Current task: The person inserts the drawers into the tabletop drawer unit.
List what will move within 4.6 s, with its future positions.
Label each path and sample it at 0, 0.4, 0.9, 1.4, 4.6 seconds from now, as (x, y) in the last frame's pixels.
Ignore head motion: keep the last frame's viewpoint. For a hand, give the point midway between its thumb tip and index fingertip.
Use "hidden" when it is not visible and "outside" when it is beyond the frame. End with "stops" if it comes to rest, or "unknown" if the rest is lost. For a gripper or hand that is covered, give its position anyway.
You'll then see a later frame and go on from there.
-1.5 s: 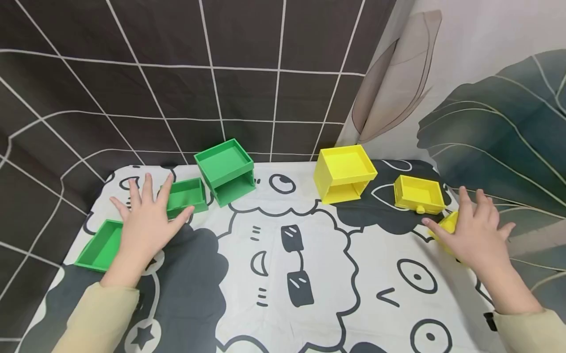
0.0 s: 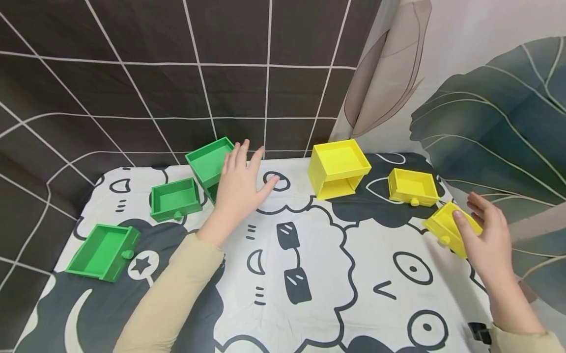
left hand: (272, 161) (291, 163) (309, 159) (319, 157) (329, 150)
right hand: (472, 203) (470, 211) (462, 224) (453, 229) (447, 234)

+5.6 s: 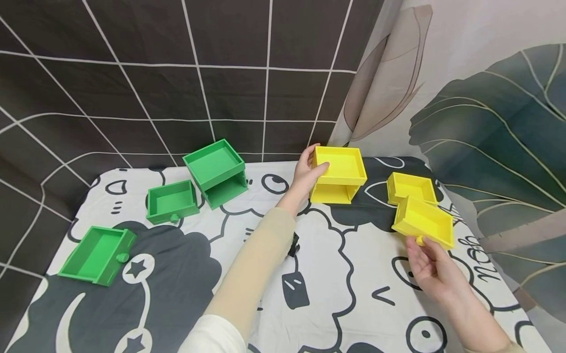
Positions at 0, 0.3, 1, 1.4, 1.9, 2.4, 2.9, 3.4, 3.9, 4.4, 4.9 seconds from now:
yellow drawer with knob: (424, 223) (409, 220) (368, 214) (355, 210) (344, 205) (342, 202) stops
right hand: (427, 238) (413, 237) (377, 232) (363, 228) (353, 223) (349, 219) (347, 220) (347, 218) (350, 216) stops

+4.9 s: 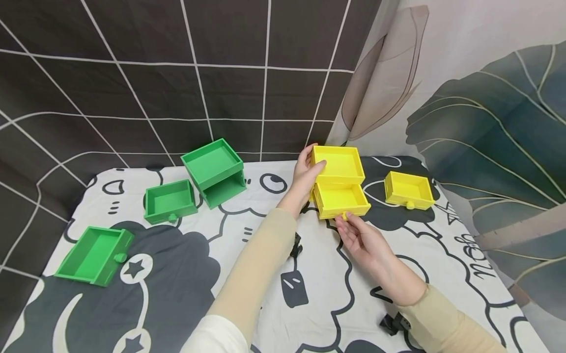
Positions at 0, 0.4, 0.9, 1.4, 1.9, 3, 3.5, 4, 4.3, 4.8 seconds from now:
yellow drawer with knob: (341, 199) (340, 196) (337, 190) (337, 183) stops
right hand: (351, 213) (347, 208) (342, 197) (339, 189) (342, 192) (390, 212) (407, 212) (417, 209) stops

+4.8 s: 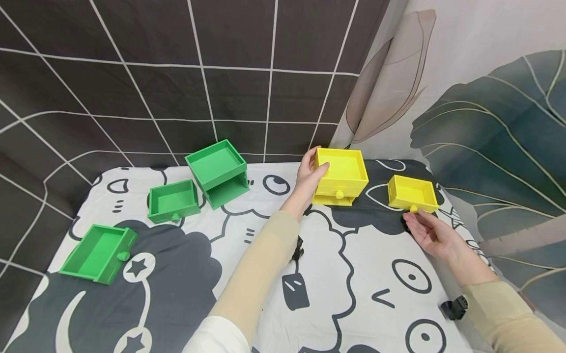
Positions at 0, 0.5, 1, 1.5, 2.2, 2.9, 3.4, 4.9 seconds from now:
yellow drawer with knob: (412, 193) (412, 193) (412, 193) (414, 192) (409, 195) (386, 205) (375, 220) (338, 213)
right hand: (420, 210) (418, 208) (418, 206) (420, 205) (415, 207) (394, 220) (384, 237) (344, 229)

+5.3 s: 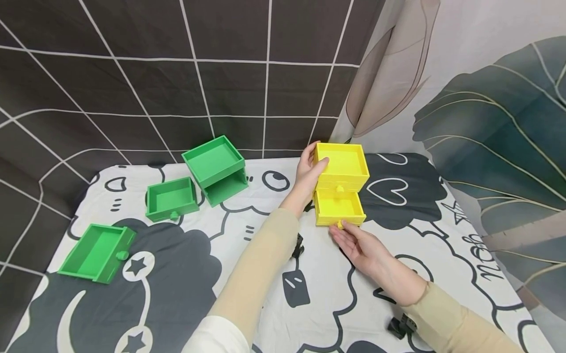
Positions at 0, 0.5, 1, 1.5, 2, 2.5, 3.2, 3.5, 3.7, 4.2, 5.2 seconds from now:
yellow drawer with knob: (339, 207) (337, 204) (336, 201) (336, 199) (336, 196) stops
left hand: (327, 149) (327, 149) (327, 149) (327, 149) (327, 150) (327, 150) (327, 150) (327, 149) (327, 150) (323, 152) (301, 178)
right hand: (345, 222) (342, 217) (341, 213) (341, 208) (340, 200) (339, 196) (340, 198) (340, 201) (340, 202) (343, 202) (332, 193)

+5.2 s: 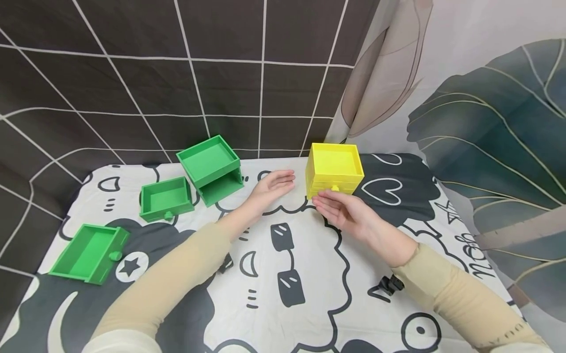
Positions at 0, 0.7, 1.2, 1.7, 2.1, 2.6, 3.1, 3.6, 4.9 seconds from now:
left hand: (296, 178) (254, 189) (213, 201) (182, 215) (167, 228) (164, 228) (171, 222) (174, 219) (174, 215)
right hand: (327, 193) (308, 176) (286, 165) (269, 158) (253, 155) (239, 141) (229, 139) (224, 144) (225, 144)

